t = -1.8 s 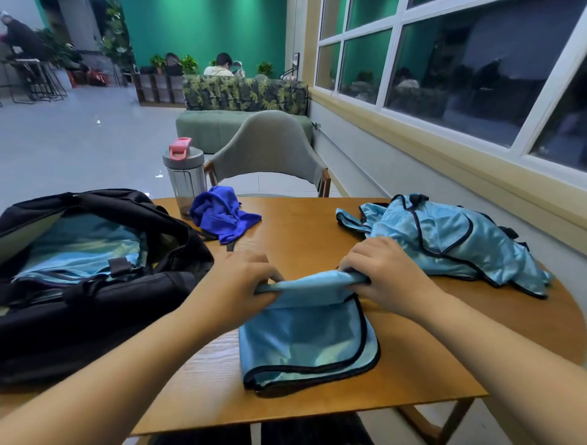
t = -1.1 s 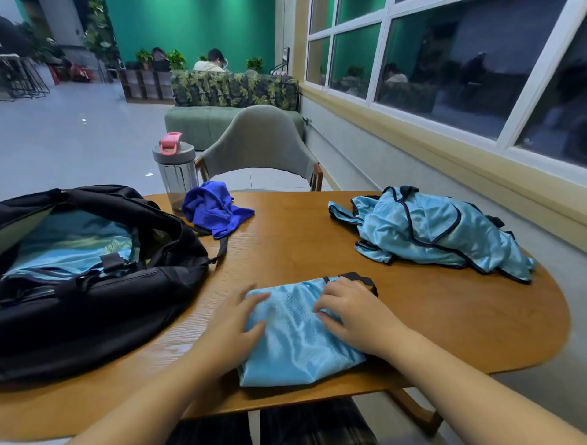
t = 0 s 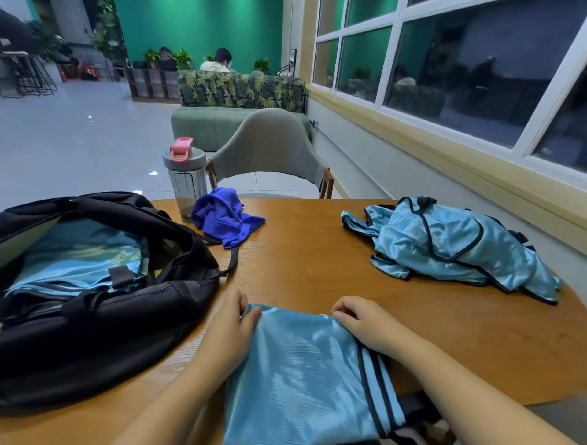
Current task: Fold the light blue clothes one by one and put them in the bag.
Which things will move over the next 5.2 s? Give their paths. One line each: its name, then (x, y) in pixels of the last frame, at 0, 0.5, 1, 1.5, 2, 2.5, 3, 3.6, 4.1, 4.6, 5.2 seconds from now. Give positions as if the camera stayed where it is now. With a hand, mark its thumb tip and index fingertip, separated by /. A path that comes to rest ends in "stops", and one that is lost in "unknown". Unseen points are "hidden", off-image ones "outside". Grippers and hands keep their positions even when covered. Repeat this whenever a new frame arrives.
light blue vest with black trim: (303, 376) (246, 346) (205, 328) (155, 323) (123, 312) (109, 285) (107, 288) (102, 281) (102, 281) (109, 262) (107, 263)
left hand: (256, 303)/(243, 311) (250, 264)/(228, 250) (102, 319)/(114, 306) (62, 286)/(53, 278) (25, 262)/(34, 256) (28, 250)/(68, 236) (56, 247)/(66, 239) (47, 237)/(47, 240) (81, 248)/(67, 226) (101, 263)/(104, 242) (111, 289)/(111, 272)
right hand: (332, 310)/(328, 317) (236, 294)/(232, 291) (189, 265)/(179, 256) (158, 245)/(152, 242) (139, 251)/(132, 241) (132, 233)/(109, 227) (114, 231)/(109, 228) (119, 243)/(125, 211) (79, 253)/(88, 252) (95, 292)/(101, 246) (138, 322)/(155, 301)

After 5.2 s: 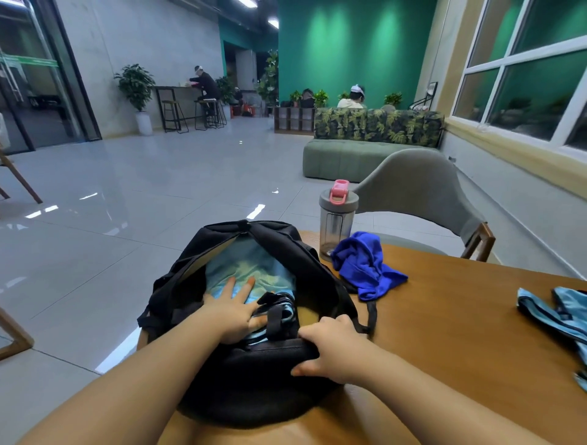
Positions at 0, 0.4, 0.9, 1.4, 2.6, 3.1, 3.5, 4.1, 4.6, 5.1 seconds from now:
light blue vest with black trim: (564, 317) (564, 317) (564, 317) (564, 317) outside outside outside outside outside outside
left hand: (265, 318)/(264, 298) (266, 307)/(289, 285) (355, 389)/(390, 352) (432, 384)/(438, 335) (470, 388)/(461, 334) (467, 416)/(472, 396) (410, 380)/(427, 362) (429, 414)/(458, 433) (403, 390)/(430, 397) outside/(502, 408)
right hand: (290, 367)/(303, 346) (322, 346)/(310, 315) (405, 370)/(400, 321) (561, 398)/outside outside (559, 416)/(568, 398) (550, 400)/outside outside/(579, 408) (584, 440)/outside outside/(582, 409)

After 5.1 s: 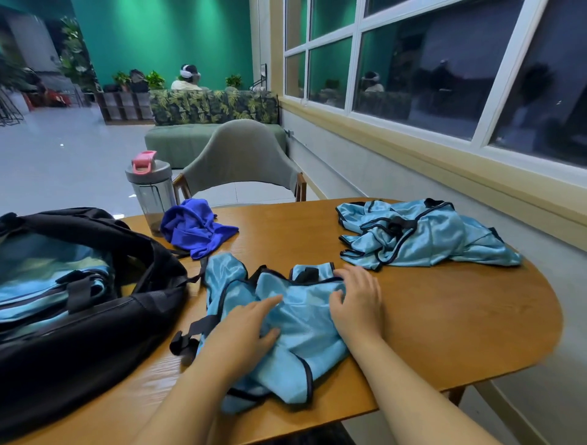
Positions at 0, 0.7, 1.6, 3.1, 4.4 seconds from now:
light blue vest with black trim: (289, 326) (245, 297) (239, 311) (255, 278) (189, 285)
left hand: (281, 323)/(286, 288) (174, 266)/(186, 257) (188, 256)/(199, 251) (228, 255)/(232, 261) (113, 158)/(132, 153)
right hand: (339, 291)/(336, 270) (348, 218)/(335, 217) (292, 259)/(276, 241) (296, 220)/(282, 223) (274, 268)/(268, 276)

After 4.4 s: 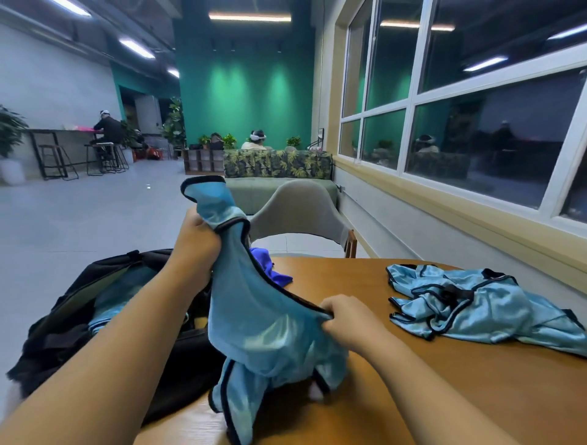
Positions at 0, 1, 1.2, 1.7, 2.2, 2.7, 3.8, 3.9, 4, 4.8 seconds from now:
light blue vest with black trim: (266, 326) (272, 342) (272, 339) (267, 338) (271, 336) (272, 344) (281, 336) (282, 334) (283, 333) (280, 338)
left hand: (222, 222)/(236, 220) (214, 208)/(217, 214) (224, 188)/(231, 193) (262, 202)/(252, 209) (276, 202)/(271, 186) (243, 223)/(274, 193) (285, 253)/(287, 244) (285, 253)/(287, 243) (284, 255)/(288, 245) (278, 245)/(277, 242)
right hand: (328, 321)/(321, 328) (318, 287)/(327, 279) (323, 275)/(314, 262) (299, 251)/(299, 240) (302, 264)/(300, 243) (321, 260)/(309, 235) (320, 277)/(326, 264) (321, 267)/(325, 258) (324, 263)/(324, 257) (309, 289)/(307, 245)

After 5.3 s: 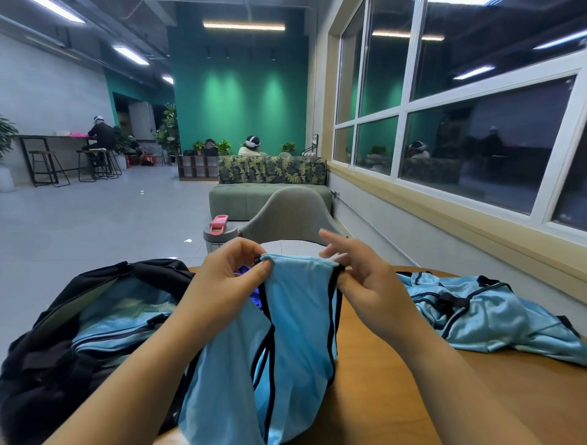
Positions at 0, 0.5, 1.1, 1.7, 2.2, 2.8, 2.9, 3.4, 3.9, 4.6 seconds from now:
light blue vest with black trim: (271, 353) (272, 356) (276, 381) (252, 415) (259, 402) (308, 368) (308, 368) (304, 370) (314, 357) (315, 370)
left hand: (270, 260)/(270, 260) (271, 263)/(270, 262) (255, 248)/(253, 249) outside outside/(268, 438) outside/(285, 444) outside (278, 392)/(273, 410) (274, 321)/(307, 308) (306, 300)/(314, 283)
right hand: (326, 266)/(314, 231) (331, 264)/(314, 271) (321, 288)/(299, 298) (316, 315)/(291, 319) (272, 411)/(280, 396) (325, 376)/(337, 362) (324, 376)/(336, 361) (337, 319)/(332, 313) (319, 292)/(304, 283) (313, 316)/(301, 290)

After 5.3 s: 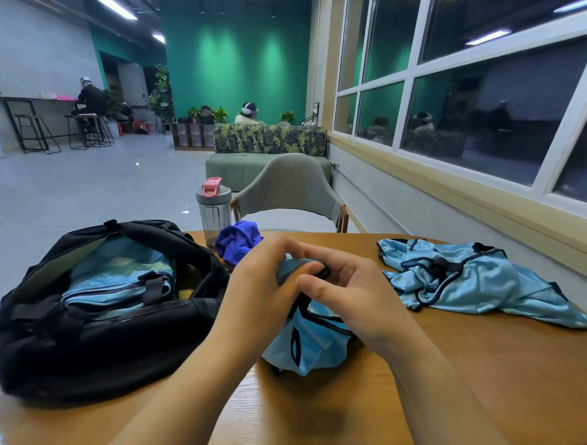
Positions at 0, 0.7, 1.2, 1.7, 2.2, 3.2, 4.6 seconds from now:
light blue vest with black trim: (310, 330) (310, 323) (312, 244) (342, 175) (341, 176) (327, 177) (301, 175)
left hand: (316, 263)/(308, 262) (307, 285)/(280, 277) (319, 75)/(305, 93) (346, 124)/(337, 109) (345, 87)/(340, 109) (322, 10)/(311, 6) (276, 110)/(273, 106)
right hand: (297, 278)/(286, 240) (331, 268)/(305, 256) (314, 80)/(325, 106) outside outside outside/(311, 9) (424, 1)/(413, 20)

